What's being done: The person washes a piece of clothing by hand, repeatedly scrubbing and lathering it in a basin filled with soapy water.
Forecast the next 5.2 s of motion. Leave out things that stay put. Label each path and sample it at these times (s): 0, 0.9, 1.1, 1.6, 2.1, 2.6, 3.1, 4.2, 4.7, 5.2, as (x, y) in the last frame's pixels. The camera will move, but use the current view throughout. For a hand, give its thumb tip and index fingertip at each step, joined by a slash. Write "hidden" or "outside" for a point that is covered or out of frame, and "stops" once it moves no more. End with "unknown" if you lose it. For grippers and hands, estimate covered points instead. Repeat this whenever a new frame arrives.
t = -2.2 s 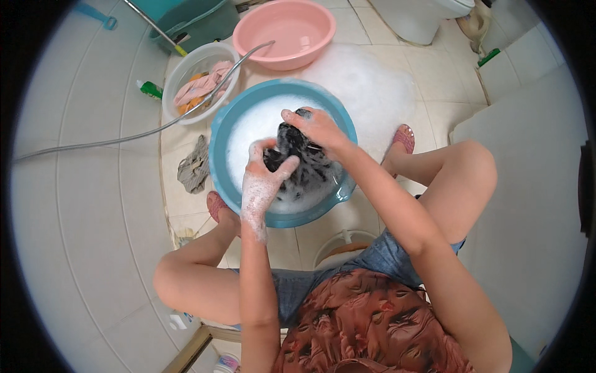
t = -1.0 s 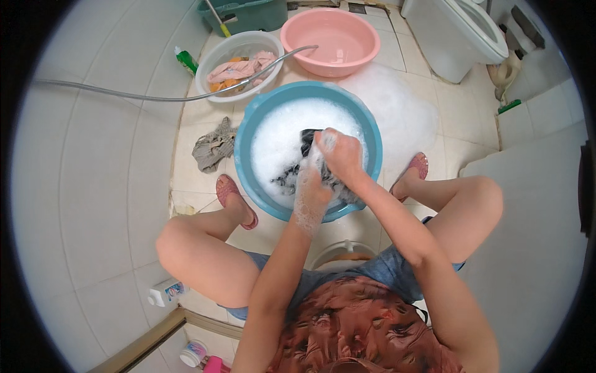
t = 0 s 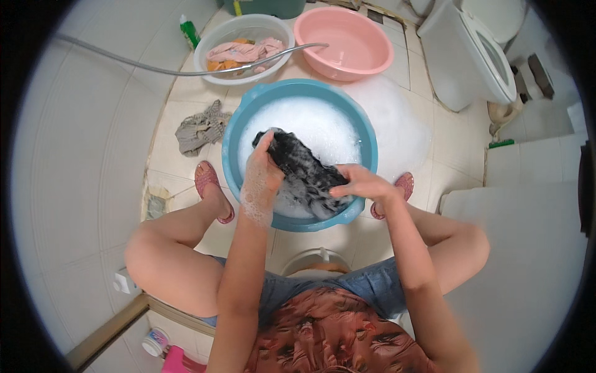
black garment: (305, 170) (304, 185) (305, 186) (304, 160) (322, 166) (297, 177) (309, 161) (306, 174) (325, 148) (342, 142)
left hand: (281, 145)/(283, 132) (281, 154)/(271, 154) (298, 156)/(288, 155) (308, 165)/(296, 140) (273, 159)/(263, 152) (272, 160)/(297, 155) (314, 159)/(302, 148) (309, 155)/(318, 150) (313, 110)/(326, 111) (333, 156)/(335, 107)
right hand: (327, 185)/(323, 178) (328, 163)/(327, 163) (319, 165)/(318, 163) (316, 141)/(320, 138) (307, 181)/(299, 167) (298, 198)/(291, 184) (331, 168)/(335, 156) (298, 176)/(305, 179) (327, 144)/(328, 126) (361, 142)/(363, 116)

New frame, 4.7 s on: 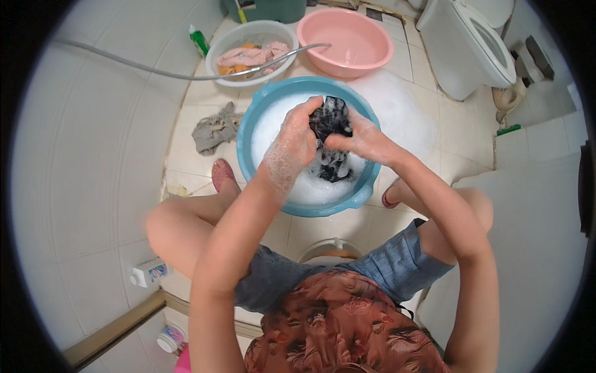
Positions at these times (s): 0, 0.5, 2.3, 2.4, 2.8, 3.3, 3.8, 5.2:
black garment: (331, 132) (343, 123) (339, 107) (341, 105) (316, 95) (328, 141) (349, 143) (315, 115)
left hand: (317, 99)/(328, 99) (337, 137)/(337, 95) (361, 106)/(338, 78) (361, 98)/(341, 78) (286, 22)/(300, 27) (292, 136)/(279, 139) (338, 142)/(370, 165) (331, 116)/(338, 117)
right hand: (332, 129)/(333, 114) (359, 119)/(359, 97) (358, 76)/(351, 67) (362, 74)/(356, 65) (351, 112)/(322, 119) (345, 134)/(352, 120) (360, 143)/(343, 126) (328, 166)/(320, 167)

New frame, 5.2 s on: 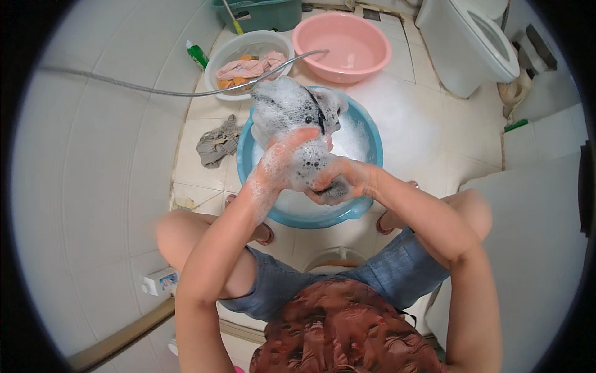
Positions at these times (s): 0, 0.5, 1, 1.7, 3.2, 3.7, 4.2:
black garment: (300, 131) (293, 129) (292, 111) (317, 165) (337, 161) (348, 177) (351, 168)
left hand: (315, 131)/(325, 130) (315, 108)/(314, 111) (317, 117)/(314, 117) (305, 119)/(332, 138) (316, 135)/(339, 130) (339, 159)/(352, 163) (365, 171)/(334, 130)
right hand: (316, 181)/(309, 182) (313, 161)/(325, 123) (301, 163)/(300, 154) (352, 117)/(322, 140) (351, 121)/(333, 133) (335, 133)/(340, 128) (348, 130)/(353, 121)

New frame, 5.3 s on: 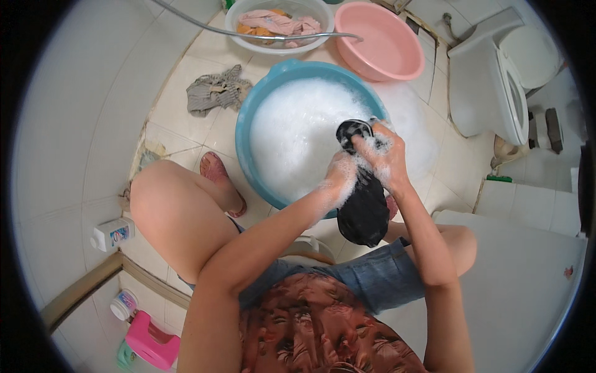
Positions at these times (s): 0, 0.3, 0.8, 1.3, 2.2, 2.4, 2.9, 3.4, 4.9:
black garment: (363, 185) (362, 180) (363, 179) (373, 182) (346, 181) (353, 166) (368, 156) (352, 159) (363, 195)
left hand: (359, 148)/(369, 153) (361, 147)/(364, 153) (352, 129)/(370, 136) (397, 180)/(395, 152) (368, 165)/(362, 142) (366, 155)/(345, 120) (381, 142)/(352, 116) (361, 112)/(361, 135) (390, 188)/(393, 170)
right hand: (354, 143)/(368, 140) (363, 134)/(367, 135) (369, 131)/(361, 121) (380, 127)/(390, 132) (346, 149)/(339, 143) (391, 127)/(375, 123) (388, 115)/(388, 103) (404, 107)/(381, 81) (370, 162)/(381, 145)

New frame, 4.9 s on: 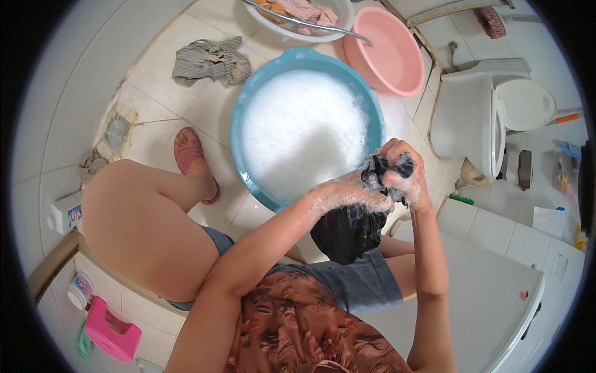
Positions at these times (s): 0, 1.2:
black garment: (361, 207) (361, 193)
left hand: (390, 205)/(388, 186) (365, 140)/(381, 145)
right hand: (378, 178)/(388, 163) (345, 195)/(361, 170)

